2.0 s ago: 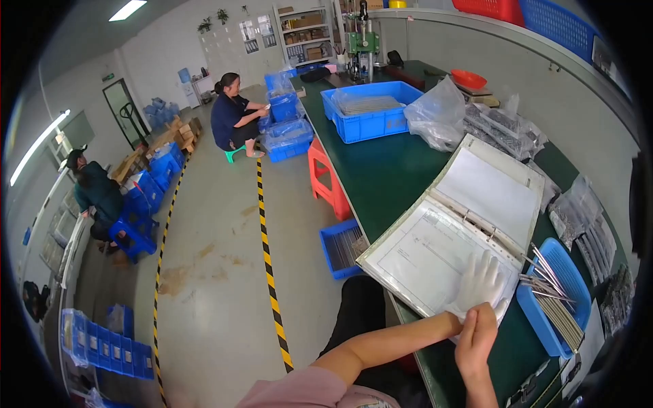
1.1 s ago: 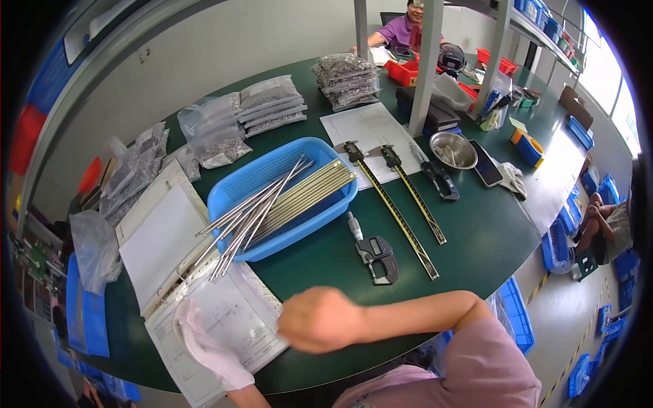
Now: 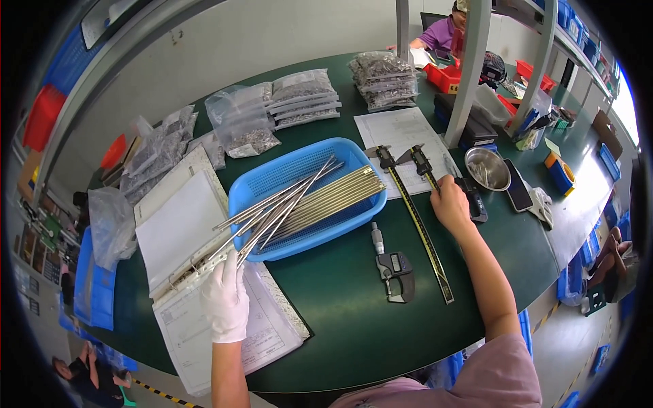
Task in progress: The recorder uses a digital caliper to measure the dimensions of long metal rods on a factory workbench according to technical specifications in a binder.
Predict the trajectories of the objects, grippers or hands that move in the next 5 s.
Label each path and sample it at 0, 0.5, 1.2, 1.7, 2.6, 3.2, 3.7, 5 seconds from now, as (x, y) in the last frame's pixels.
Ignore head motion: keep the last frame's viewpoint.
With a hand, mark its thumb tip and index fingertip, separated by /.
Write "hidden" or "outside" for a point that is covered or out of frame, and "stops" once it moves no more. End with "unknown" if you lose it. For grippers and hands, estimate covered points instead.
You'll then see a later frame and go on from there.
digital caliper: (435, 185) (442, 144) (352, 306) (350, 304) (352, 302) (348, 307) (347, 308) (353, 302)
bundle of metal rods: (298, 204) (298, 204) (290, 199) (293, 186) (289, 150) (310, 181) (326, 194) (262, 192)
left hand: (240, 270)/(234, 249) (230, 265)/(224, 248) (278, 224)/(265, 194) (271, 211)/(257, 211) (303, 141)/(289, 153) (315, 190)/(303, 188) (323, 222)/(321, 176) (289, 171)/(275, 178)
right hand: (434, 190)/(443, 184) (444, 163)/(449, 163) (343, 313)/(353, 302) (338, 314)/(350, 306) (346, 312)/(351, 307) (342, 313)/(345, 305) (341, 316)/(343, 307) (345, 312)/(354, 300)

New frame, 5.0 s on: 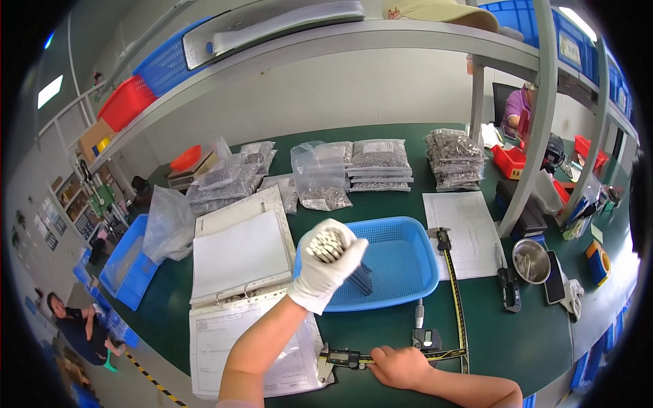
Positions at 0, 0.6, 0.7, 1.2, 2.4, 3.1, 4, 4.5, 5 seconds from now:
bundle of metal rods: (335, 253) (387, 283) (388, 284) (377, 239) (356, 252) (360, 257) stops
long metal rod: hidden hidden hidden hidden hidden hidden (310, 258) (191, 319) (200, 310)
left hand: (360, 239)/(347, 243) (413, 282)/(400, 277) (413, 283)/(401, 278) (405, 235)/(391, 233) (345, 231)/(344, 238) (326, 249)/(337, 246) (296, 240)/(306, 247) (183, 296)/(190, 310) (245, 326)/(257, 340)
right hand: (370, 367)/(381, 359) (370, 365)/(381, 357) (370, 365)/(381, 357) (367, 366)/(378, 357) (372, 367)/(380, 357) (377, 363)/(383, 354) (379, 359)/(383, 347) (377, 364)/(386, 347) (373, 362)/(388, 346)

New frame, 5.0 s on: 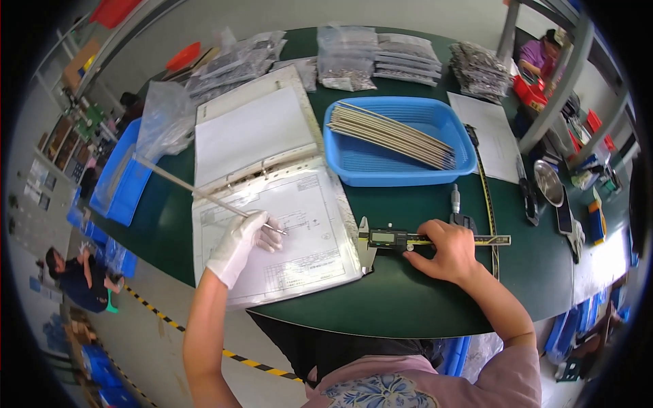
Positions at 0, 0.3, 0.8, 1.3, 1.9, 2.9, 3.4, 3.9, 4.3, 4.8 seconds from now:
digital caliper: (420, 241) (437, 247) (453, 248) (446, 252) (447, 258) (439, 264) stops
long metal rod: (209, 197) (269, 208) (320, 253) (319, 260) (318, 218) (319, 226) stops
left hand: (264, 212)/(277, 229) (336, 204)/(350, 211) (409, 239)/(408, 236) (402, 251)/(403, 247) (342, 186)/(350, 234) (345, 193)/(352, 242) (341, 191)/(349, 241) (343, 194)/(349, 243) stops
right hand: (408, 254)/(424, 237) (425, 258)/(444, 242) (441, 257)/(462, 244) (432, 262)/(452, 249) (434, 272)/(457, 256) (431, 278)/(447, 256) (430, 279)/(449, 263) (428, 279)/(452, 264) (428, 279)/(451, 261) (429, 280)/(446, 261)

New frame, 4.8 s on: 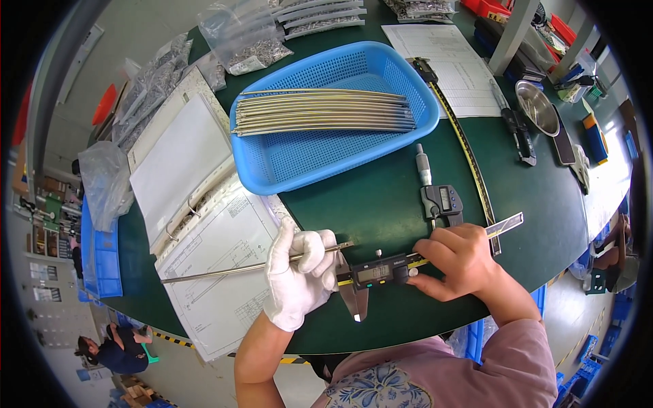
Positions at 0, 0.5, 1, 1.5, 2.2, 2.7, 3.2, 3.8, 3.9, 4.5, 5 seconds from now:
digital caliper: (416, 261) (420, 259) (440, 280) (451, 265) (469, 236) (426, 266) (423, 269) (423, 271) (422, 270) (422, 278) (419, 271)
long metal rod: (257, 266) (262, 262) (291, 276) (334, 262) (371, 229) (395, 236) (395, 239) (396, 241) (395, 241) (388, 234) (256, 166)
left hand: (274, 215)/(300, 272) (276, 213)/(300, 270) (349, 225)/(378, 279) (332, 227)/(372, 278) (275, 227)/(344, 259) (283, 229)/(369, 254) (282, 231)/(373, 245) (286, 232)/(374, 248) (284, 233)/(375, 248) (259, 234)/(348, 249) (177, 173)/(236, 177)
right hand: (409, 277)/(426, 251) (413, 275)/(426, 249) (423, 266)/(432, 246) (442, 230)/(443, 224) (449, 257)/(467, 204) (416, 288)/(431, 253) (414, 289)/(428, 253) (418, 286)/(428, 257) (418, 286)/(427, 257) (411, 298)/(433, 264) (406, 295)/(428, 262)

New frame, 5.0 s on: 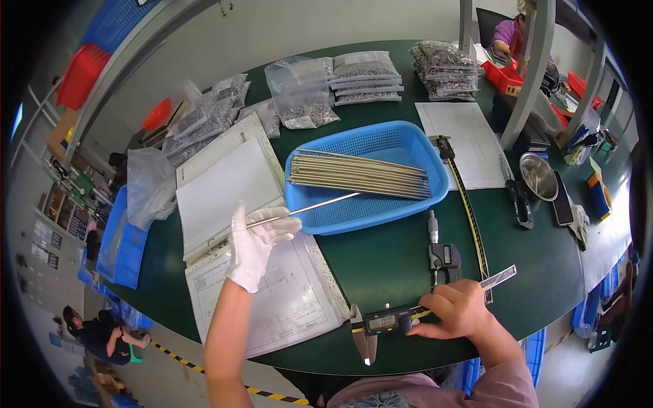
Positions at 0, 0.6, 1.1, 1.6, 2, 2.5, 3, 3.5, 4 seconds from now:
digital caliper: (420, 311) (421, 313) (418, 315) (416, 315) (434, 308) (430, 306) stops
long metal rod: hidden hidden hidden (355, 159) (318, 219) (308, 296) (308, 300) stops
left hand: (233, 200)/(282, 215) (251, 192)/(252, 185) (292, 180)/(292, 178) (384, 152)/(392, 174) (330, 201)/(360, 211) (312, 285)/(341, 287) (319, 287)/(345, 292) (319, 292)/(344, 293) (313, 291)/(340, 292)
right hand: (407, 331)/(429, 305) (407, 330)/(427, 309) (402, 330)/(431, 313) (400, 332)/(423, 314) (419, 324)/(439, 299) (418, 325)/(434, 295) unknown

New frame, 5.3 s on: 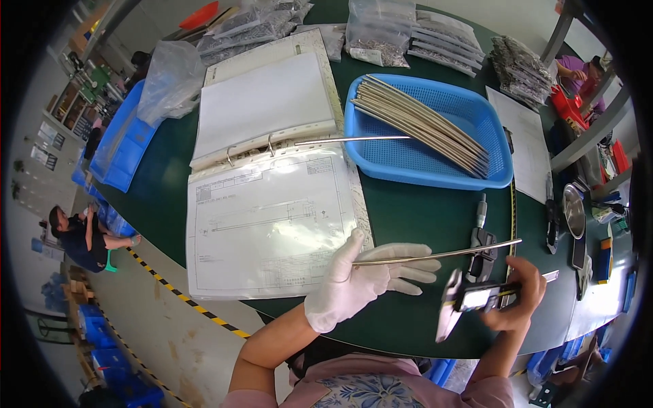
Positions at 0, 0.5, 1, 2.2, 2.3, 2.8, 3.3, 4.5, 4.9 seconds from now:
digital caliper: (500, 291) (442, 306) (440, 306) (439, 306) (440, 306) (445, 306) (443, 304) (469, 311) (460, 313)
long metal rod: (439, 255) (453, 269) (452, 271) (373, 160) (369, 158) (432, 136) stops
long metal rod: hidden hidden hidden hidden hidden hidden (431, 115) (413, 243) (361, 260)
left hand: (353, 224)/(428, 251) (377, 234)/(441, 268) (379, 238)/(438, 270) (240, 149)/(309, 159) (248, 146)/(304, 157) (386, 110)/(389, 99) (400, 91)/(398, 90) (346, 202)/(276, 157) (385, 226)/(408, 182)
right hand: (483, 294)/(505, 263) (426, 323)/(450, 296) (426, 322)/(447, 296) (426, 317)/(450, 298) (426, 317)/(449, 298) (426, 314)/(448, 301) (416, 314)/(436, 299) (470, 278)/(480, 274) (457, 282)/(468, 276)

